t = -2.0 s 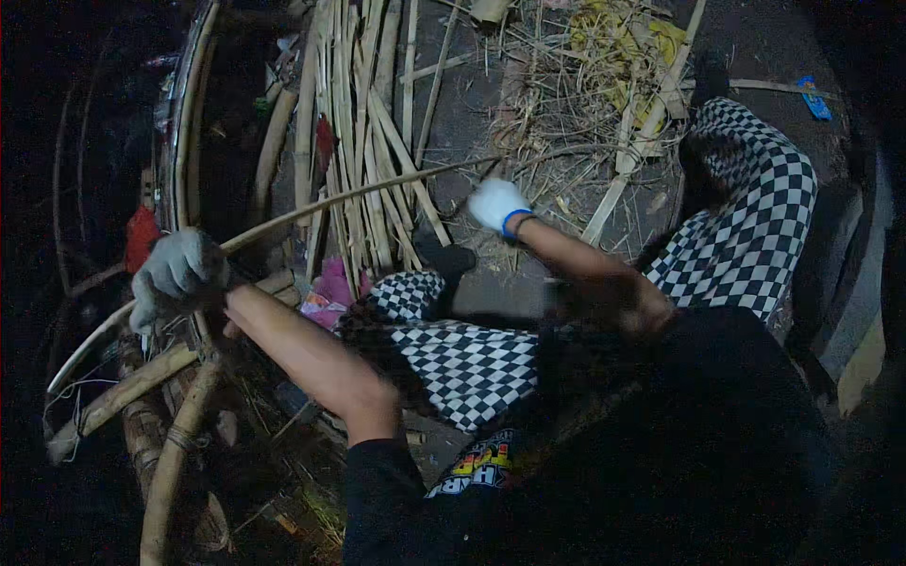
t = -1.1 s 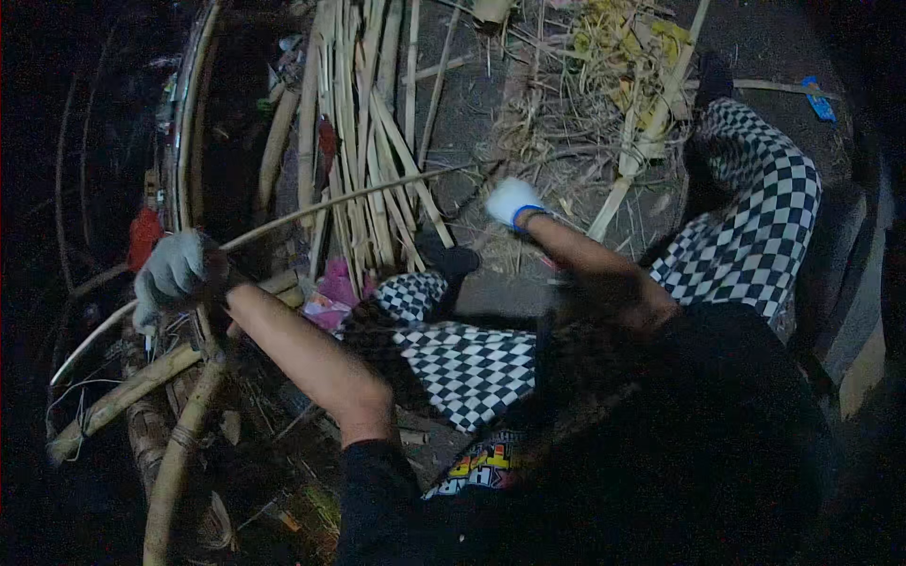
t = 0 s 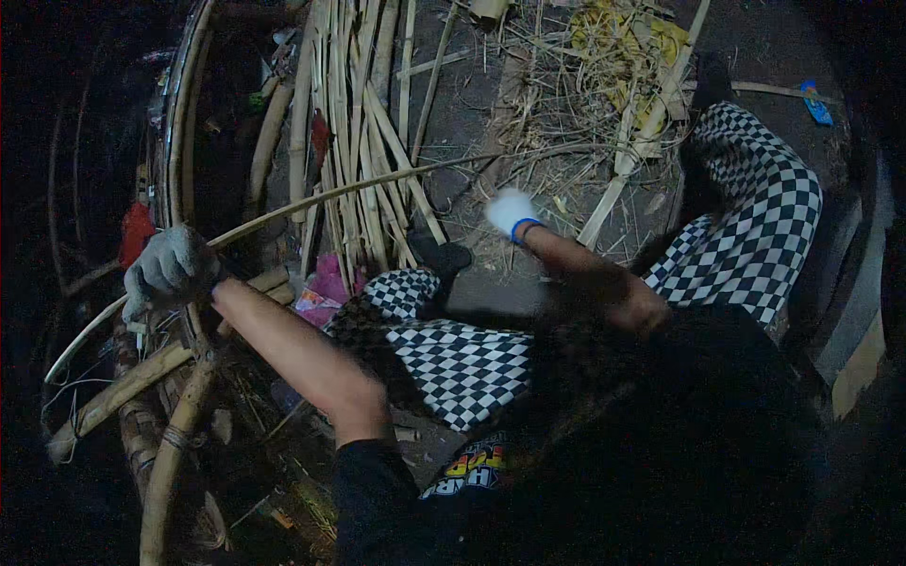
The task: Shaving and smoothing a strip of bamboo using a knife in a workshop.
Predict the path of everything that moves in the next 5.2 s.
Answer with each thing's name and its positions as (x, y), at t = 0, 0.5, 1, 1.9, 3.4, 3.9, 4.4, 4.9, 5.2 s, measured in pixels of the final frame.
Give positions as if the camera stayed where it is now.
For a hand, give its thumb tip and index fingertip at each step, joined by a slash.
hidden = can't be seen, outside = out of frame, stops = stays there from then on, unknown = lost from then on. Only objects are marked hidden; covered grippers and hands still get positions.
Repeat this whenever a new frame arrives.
long pale bamboo strip: (286, 211) (290, 229) (283, 234) (284, 220) (277, 224) (277, 226) (283, 244) (282, 230) (275, 236)
broad-bladed steel knife: (481, 191) (454, 184) (449, 183) (499, 176) (360, 183) (394, 175) (366, 194) (355, 190) (442, 189)
left hand: (131, 328)/(150, 317) (141, 342)/(160, 331) (136, 336)/(156, 321) (131, 325)/(150, 312) (128, 295)/(155, 302) (130, 319)/(156, 313) (138, 339)/(164, 328) (134, 339)/(159, 327) (133, 316)/(158, 309)
right hand: (482, 206)/(491, 211) (452, 208)/(465, 212) (457, 198)/(466, 203) (500, 203)/(509, 206) (404, 206)/(413, 209) (413, 213)/(427, 216) (404, 219)/(415, 220) (398, 219)/(408, 221) (449, 208)/(461, 211)

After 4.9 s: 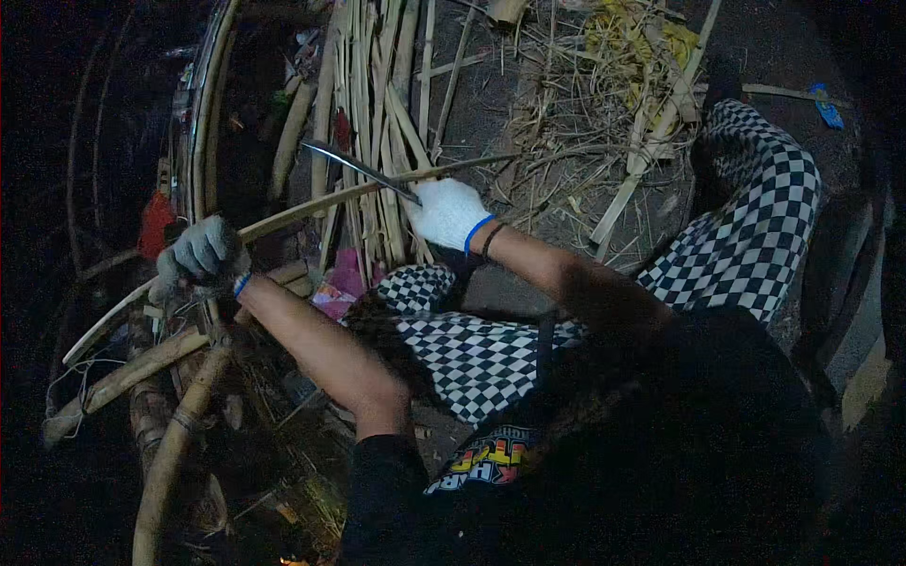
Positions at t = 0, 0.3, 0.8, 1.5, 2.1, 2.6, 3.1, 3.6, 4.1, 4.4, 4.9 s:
long pale bamboo strip: (303, 209) (295, 215) (304, 203) (305, 188) (310, 186) (296, 200) (295, 201) (300, 202) (300, 205) (314, 183) (302, 200)
broad-bladed steel knife: (377, 177) (463, 181) (429, 165) (491, 158) (507, 159) (484, 175) (472, 173) (427, 169) (465, 171) (505, 175) (520, 177)
left hand: (150, 304)/(176, 294) (150, 283)/(176, 277) (155, 253)/(173, 265) (150, 247)/(169, 255) (145, 250)/(164, 256) (141, 242)/(163, 248) (151, 226)/(171, 227) (149, 236)/(168, 244) (139, 252)/(170, 246) (195, 189)/(215, 195) (140, 246)/(168, 249)
right hand: (417, 207)/(427, 210) (469, 200)/(481, 204) (448, 199)/(459, 204) (494, 188)/(503, 189) (502, 197)/(513, 198) (507, 198)/(514, 203) (485, 199)/(496, 205) (457, 195)/(465, 199) (493, 202)/(502, 206) (523, 206)/(533, 208) (527, 200)/(538, 205)

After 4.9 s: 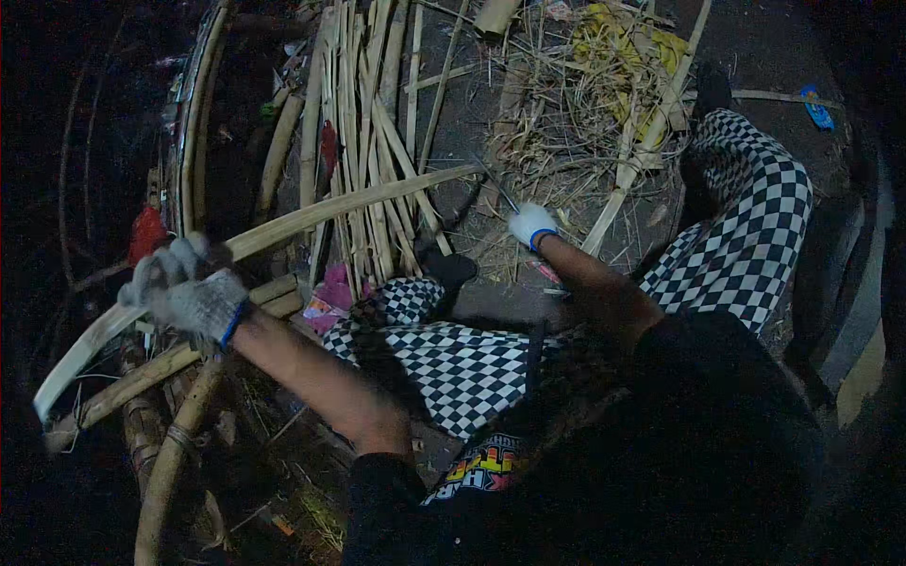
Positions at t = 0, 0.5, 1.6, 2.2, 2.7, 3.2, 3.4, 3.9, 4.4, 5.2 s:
long pale bamboo strip: (285, 226) (308, 204) (256, 142) (266, 122) (248, 122) (254, 142) (255, 133) (259, 126) (316, 36) (257, 161)
broad-bladed steel knife: (501, 191) (536, 199) (509, 152) (454, 212) (442, 201) (499, 227) (509, 225) (507, 229) (466, 205) (458, 77)
left hand: (128, 274)/(156, 278) (173, 226)/(185, 233) (360, 174)/(356, 184) (320, 148)/(333, 136) (308, 165)/(321, 147) (271, 188)/(291, 169) (267, 184)/(286, 165) (268, 194)/(278, 171) (365, 137)/(384, 122) (265, 237)/(280, 236)
right hand: (508, 214)/(520, 218) (544, 226)/(553, 230) (549, 159)/(563, 146) (471, 228)/(504, 193) (479, 225)/(497, 209) (537, 231)/(546, 214) (552, 227)/(558, 211) (544, 234)/(553, 215) (494, 223)/(507, 201) (480, 106)/(487, 111)

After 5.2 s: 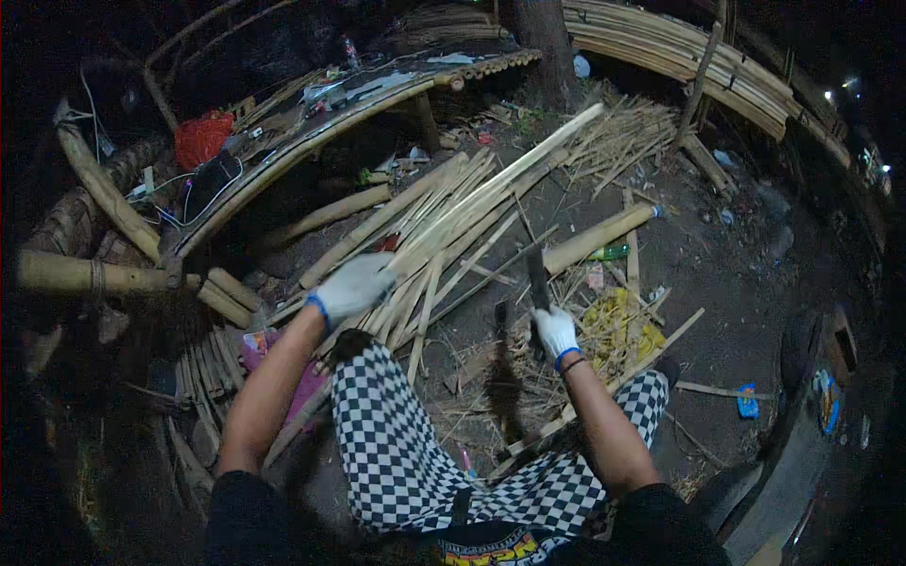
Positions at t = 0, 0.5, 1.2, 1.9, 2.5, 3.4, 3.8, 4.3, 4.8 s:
long pale bamboo strip: (446, 226) (444, 310) (443, 352) (454, 337) (440, 346) (433, 347) (423, 379) (425, 386) (422, 400)
broad-bladed steel knife: (538, 286) (542, 288) (468, 306) (429, 348) (423, 356) (408, 359) (423, 343) (420, 355) (431, 358)
left hand: (403, 265)/(398, 274) (381, 403)/(386, 392) (428, 380)/(421, 372) (442, 375)/(437, 372) (433, 382)/(426, 386) (435, 374)/(433, 384) (427, 386)/(421, 397) (425, 399)/(416, 408) (413, 422)/(408, 423)
right hand: (537, 310)/(535, 316) (528, 306)/(525, 313) (493, 338)/(498, 326) (467, 363)/(470, 355) (455, 384)/(461, 376) (451, 373)/(451, 366) (463, 367)/(466, 366) (463, 371)/(466, 368) (476, 362)/(478, 359)

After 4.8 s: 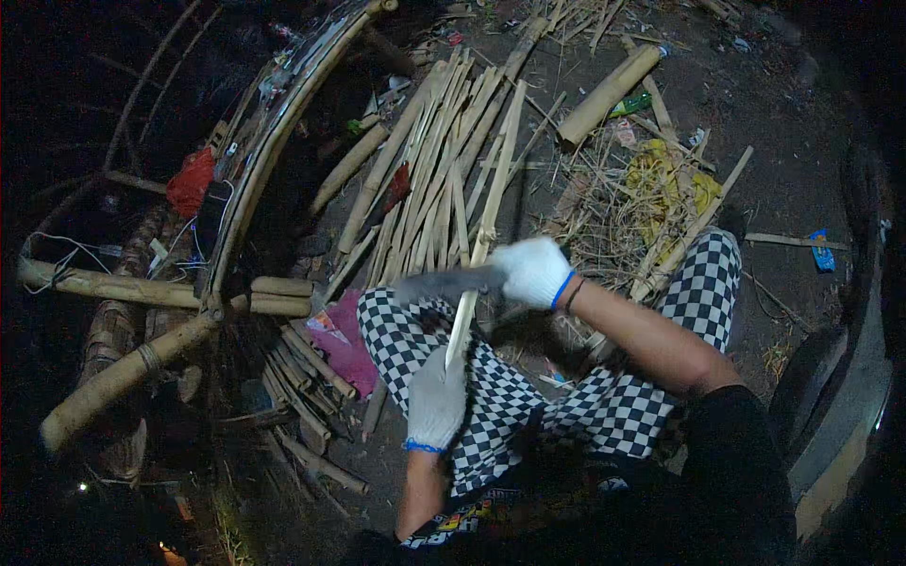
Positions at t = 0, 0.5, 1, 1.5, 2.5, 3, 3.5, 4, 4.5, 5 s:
long pale bamboo strip: (459, 333) (462, 344) (457, 350) (451, 354) (457, 370) (460, 385) (446, 379) (435, 385) (453, 351) (452, 299)
broad-bladed steel knife: (460, 282) (478, 238) (473, 242) (460, 276) (491, 190) (558, 135) (512, 164) (493, 184) (525, 155) (498, 180)
left hand: (454, 360)/(454, 360) (455, 381)/(452, 369) (452, 384)/(450, 380) (443, 393)/(443, 385) (450, 413)/(447, 396) (440, 439)/(441, 427) (433, 428)/(431, 427) (419, 433)/(418, 439) (433, 407)/(437, 417) (449, 340)/(443, 351)
right hand: (509, 270)/(511, 264) (517, 251)/(519, 246) (514, 263)/(517, 256) (513, 261)/(511, 249) (541, 205)/(542, 200) (571, 173)/(578, 172) (554, 190)/(549, 180) (538, 202)/(540, 197) (539, 193)/(550, 195) (510, 217)/(529, 230)

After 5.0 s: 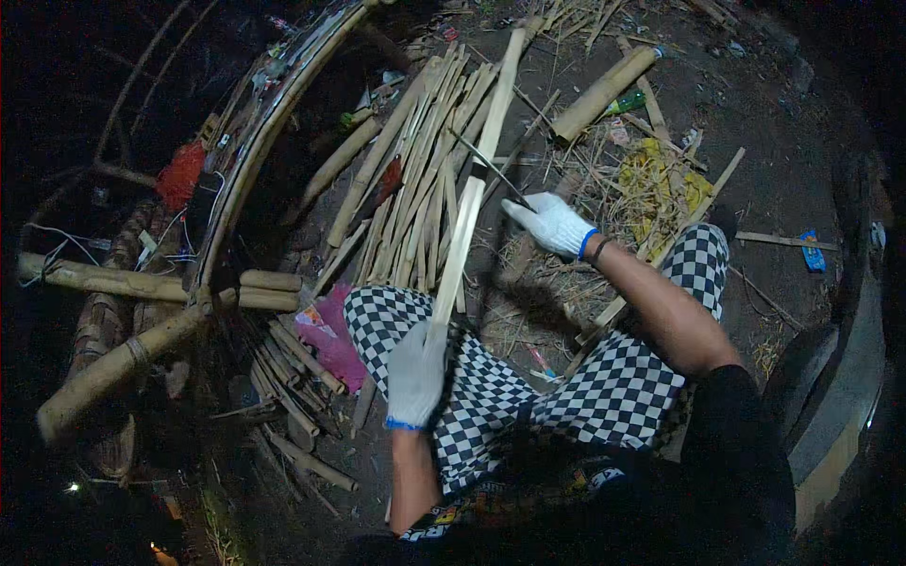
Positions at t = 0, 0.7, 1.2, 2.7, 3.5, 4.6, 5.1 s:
long pale bamboo strip: (449, 287) (485, 262) (489, 265) (470, 241) (462, 262) (457, 294) (460, 278)
broad-bladed steel knife: (495, 171) (536, 147) (545, 143) (446, 288) (461, 231) (476, 197) (447, 296)
left hand: (445, 328)/(439, 340) (478, 315)/(478, 311) (480, 315)/(483, 323) (461, 307)/(458, 302) (449, 315)/(449, 327) (438, 370)/(436, 384) (439, 371)/(440, 387)
right hand: (507, 208)/(525, 222) (516, 192)/(522, 201) (518, 189)/(527, 197) (500, 274)/(500, 261) (503, 238)/(502, 230) (524, 214)/(520, 203) (497, 290)/(493, 279)

